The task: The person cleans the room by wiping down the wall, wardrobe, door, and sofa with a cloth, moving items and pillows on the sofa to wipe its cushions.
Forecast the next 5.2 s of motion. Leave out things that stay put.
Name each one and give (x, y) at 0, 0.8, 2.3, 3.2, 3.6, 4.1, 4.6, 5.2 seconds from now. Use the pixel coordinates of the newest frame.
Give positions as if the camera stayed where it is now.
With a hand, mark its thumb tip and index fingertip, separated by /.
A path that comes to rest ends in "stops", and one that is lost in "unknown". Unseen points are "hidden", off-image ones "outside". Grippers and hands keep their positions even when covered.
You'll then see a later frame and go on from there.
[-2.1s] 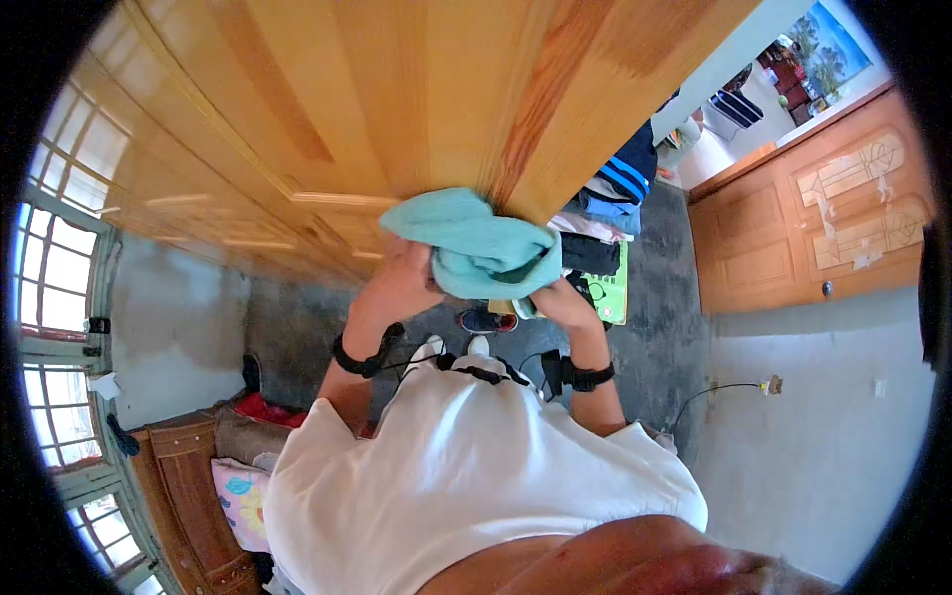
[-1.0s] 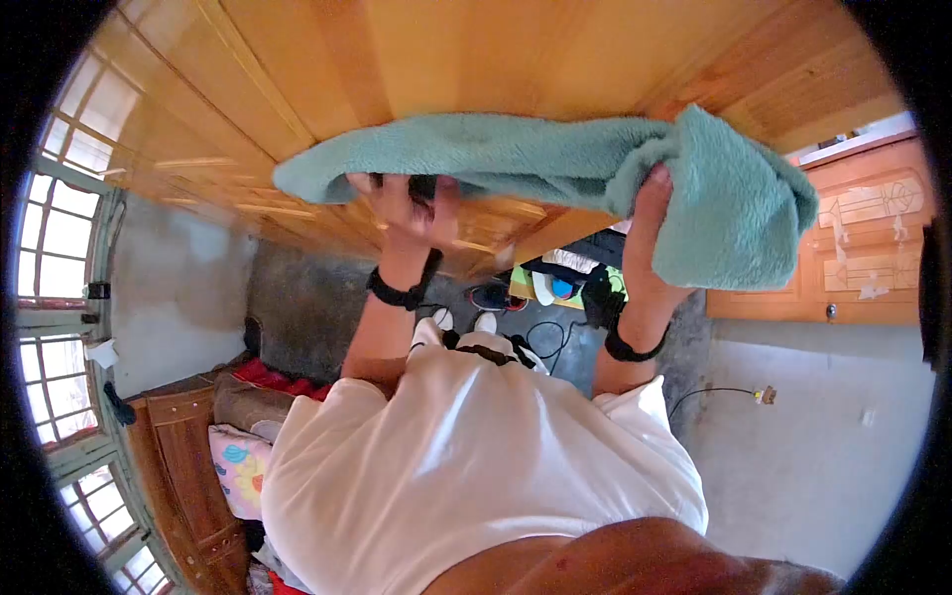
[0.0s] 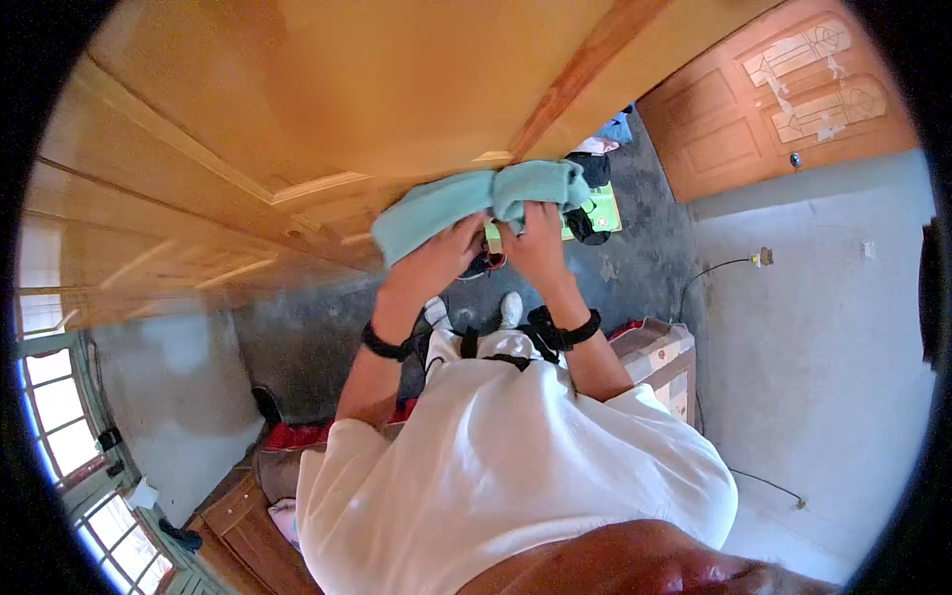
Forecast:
green cleaning cloth: (479, 199) (590, 317) (801, 262) (819, 211) (831, 197) (823, 178) (804, 171) (790, 170)
wooden door with metal knob: (766, 107) (766, 107) (766, 107) (766, 107) (777, 126) (781, 124) (777, 120) (760, 97)
left hand: (485, 239)/(487, 196) (578, 275)/(576, 252) (789, 256)/(789, 251) (801, 185)/(801, 176) (800, 171)/(798, 160) (799, 164)/(799, 159) (799, 159)/(795, 157) (789, 145)/(787, 145)
right hand: (504, 212)/(517, 178) (638, 337)/(641, 316) (806, 268)/(806, 262) (813, 215)/(817, 208) (824, 195)/(828, 190) (823, 176)/(823, 173) (807, 164)/(804, 158) (795, 154)/(791, 155)

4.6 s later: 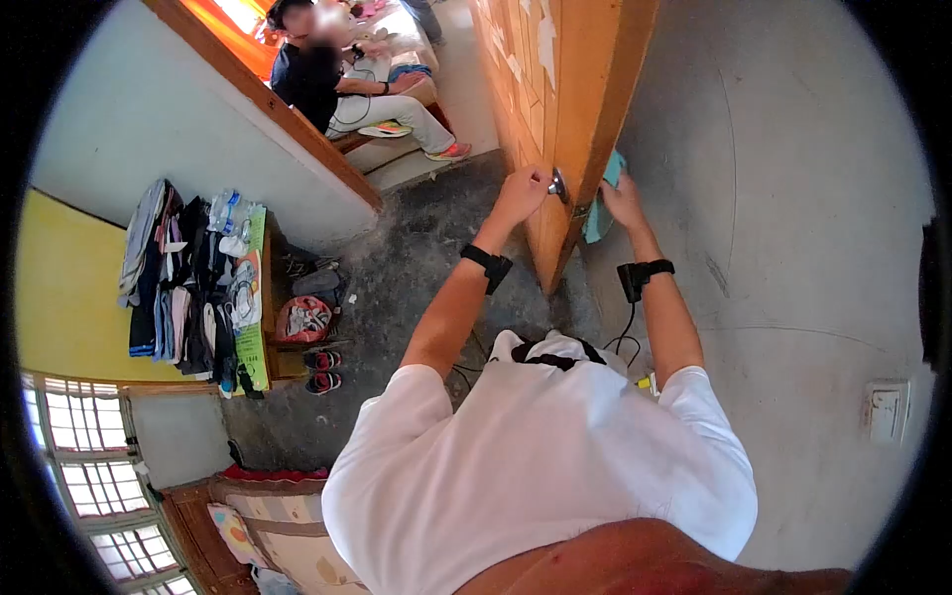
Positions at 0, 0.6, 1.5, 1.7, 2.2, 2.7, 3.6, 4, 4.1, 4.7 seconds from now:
green cleaning cloth: (604, 190) (548, 215) (551, 221) (547, 175) (567, 217) (588, 189) (579, 210) (564, 187) (553, 186) (541, 185)
wooden door with metal knob: (553, 104) (482, 93) (469, 75) (463, 68) (503, 59) (539, 41) (526, 56) (496, 109) (494, 109) (488, 146)
left hand: (550, 175)/(544, 175) (489, 165)/(494, 168) (538, 76)/(453, 38) (542, 80)/(457, 43) (591, 77)/(520, 32) (624, 83)/(577, 22) (593, 85)/(537, 26) (567, 91)/(509, 41) (562, 91)/(499, 41) (501, 149)/(401, 99)
right hand: (599, 168)/(599, 155) (538, 169)/(553, 173) (534, 176)/(548, 178) (535, 188)/(551, 185) (552, 165)/(562, 167) (577, 165)/(593, 164) (571, 166)/(569, 166) (551, 196)/(552, 175) (544, 182)/(548, 166) (536, 197)/(542, 173)

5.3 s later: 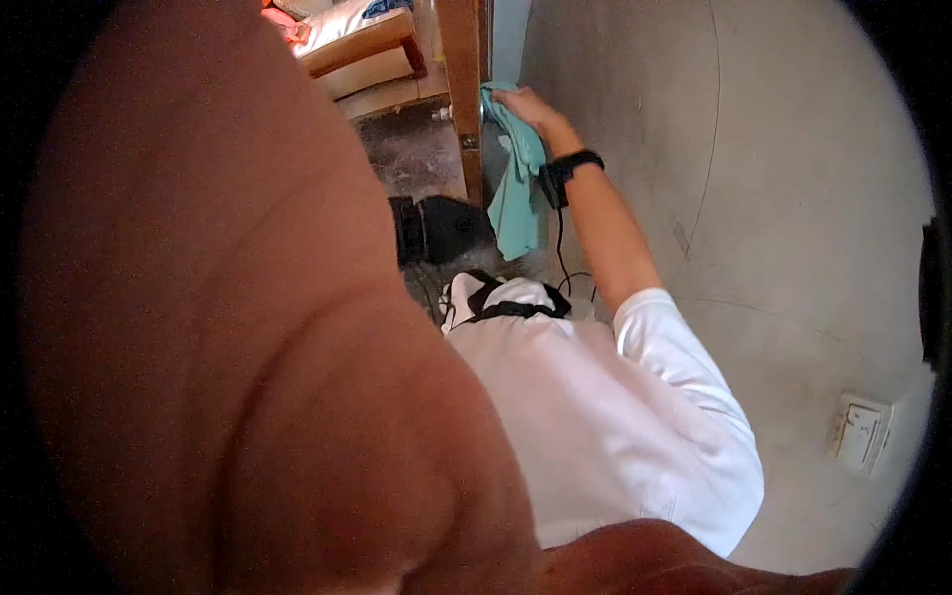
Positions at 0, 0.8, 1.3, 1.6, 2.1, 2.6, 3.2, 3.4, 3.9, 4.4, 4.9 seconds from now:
green cleaning cloth: (515, 170) (548, 164) (542, 154) (508, 174) (441, 111) (425, 100) (300, 80) (287, 75) (259, 41) (239, 22) outside
wooden door with metal knob: (464, 82) outside outside outside outside outside outside outside outside outside hidden
left hand: (251, 316)/(88, 314) (181, 278)/(115, 309) (179, 235)/(140, 254) (380, 197)/(372, 166) (423, 139)/(434, 134) (413, 104)/(414, 102) (290, 99)/(294, 100) (277, 89)/(284, 101) (242, 39)/(247, 43) (237, 24)/(235, 26) (234, 5)/(229, 1)
right hand: (489, 94)/(500, 106) (525, 96)/(527, 94) (536, 110)/(549, 108) (498, 143)/(514, 140) (443, 123)/(447, 99) (420, 113)/(432, 107) (300, 72)/(302, 67) (294, 57)/(294, 54) (277, 37)/(280, 36) (247, 24)/(245, 21) (233, 3)/(228, 4)

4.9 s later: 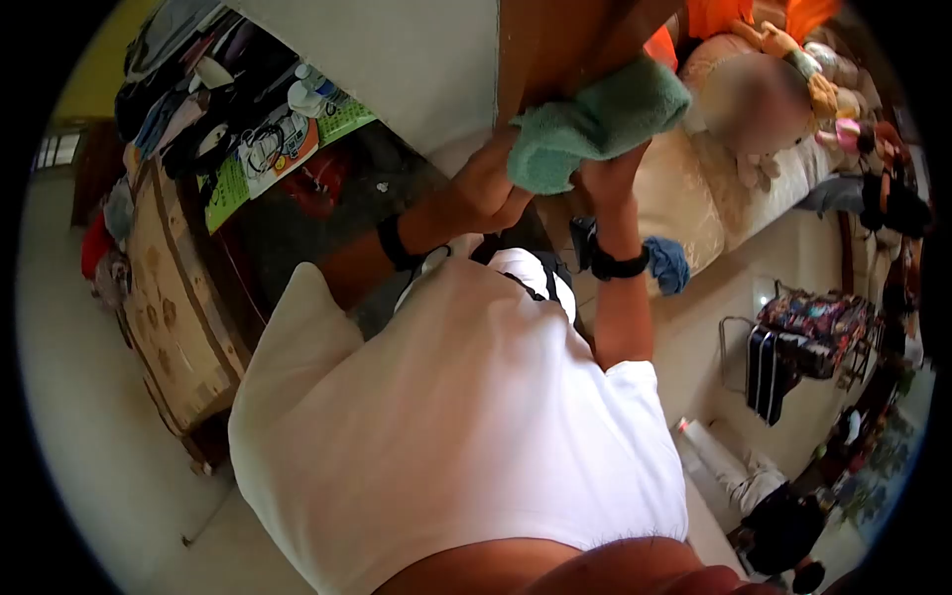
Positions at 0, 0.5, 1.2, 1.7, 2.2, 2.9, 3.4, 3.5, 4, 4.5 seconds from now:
green cleaning cloth: (595, 125) (573, 138) (660, 126) (722, 97) (654, 15) (626, 13) outside outside (647, 15) (648, 13)
orange tote bag: (660, 48) (660, 48) (660, 48) (660, 48) (660, 48) (660, 48) (660, 48) (660, 48) (650, 124) (651, 117)
left hand: (541, 170)/(555, 144) (554, 190)/(557, 156) (668, 159)/(665, 122) (738, 102)/(733, 63) outside (625, 7)/outside outside outside (634, 10)/outside unknown
right hand: (581, 122)/(583, 98) (591, 148)/(588, 116) (667, 142)/(668, 120) (725, 93)/(715, 90) (692, 78)/(688, 74) (643, 4)/outside (645, 14)/(646, 2) (641, 30)/(640, 18) (687, 144)/(692, 145) unknown

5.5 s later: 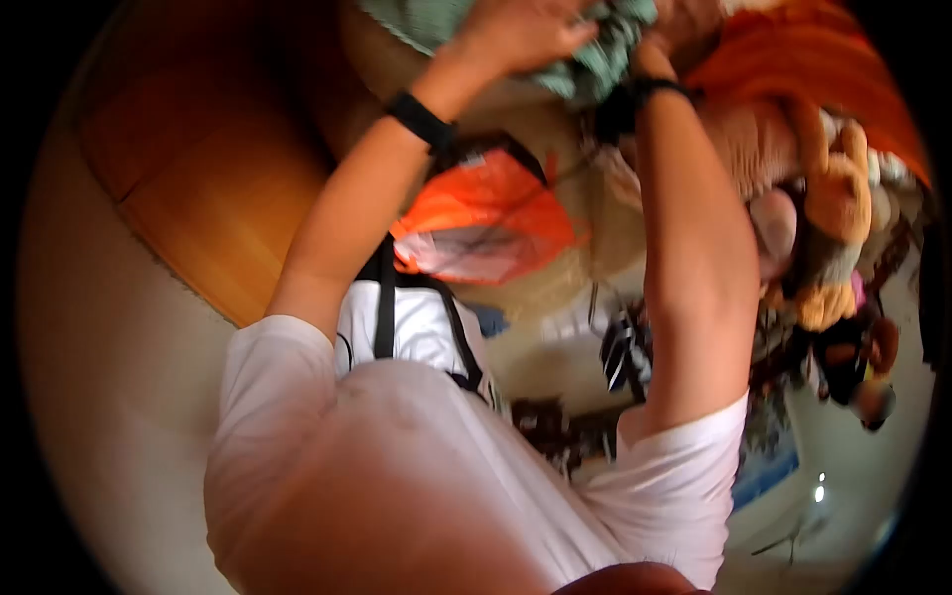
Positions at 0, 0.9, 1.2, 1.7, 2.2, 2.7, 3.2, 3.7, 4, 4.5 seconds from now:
green cleaning cloth: (573, 48) (437, 76) (455, 63) (527, 125) (442, 79) (380, 52) (326, 42) (302, 42) (316, 46) (341, 18)
left hand: (600, 44)/(644, 13) (451, 96)/(397, 56) (486, 104)/(526, 75) (494, 139)/(535, 122) (409, 97)/(400, 56) (352, 61)/(340, 20) (314, 49)/(284, 34) (298, 25)/(278, 12) (300, 30)/(289, 16) (359, 23)/outside

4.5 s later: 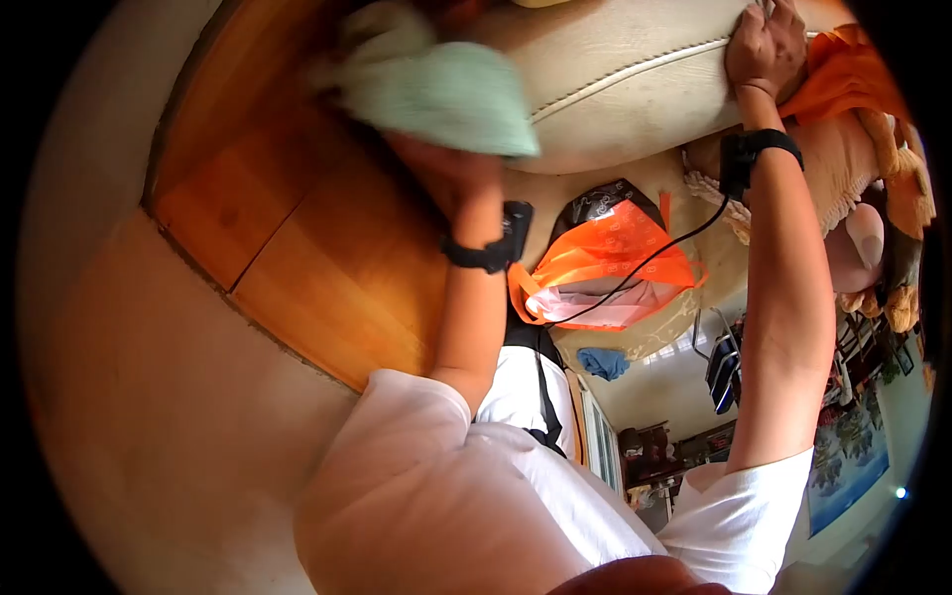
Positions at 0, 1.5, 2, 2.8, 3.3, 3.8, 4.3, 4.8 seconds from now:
green cleaning cloth: (434, 89) hidden hidden (665, 105) (710, 107) (667, 121) (598, 139) (689, 293)

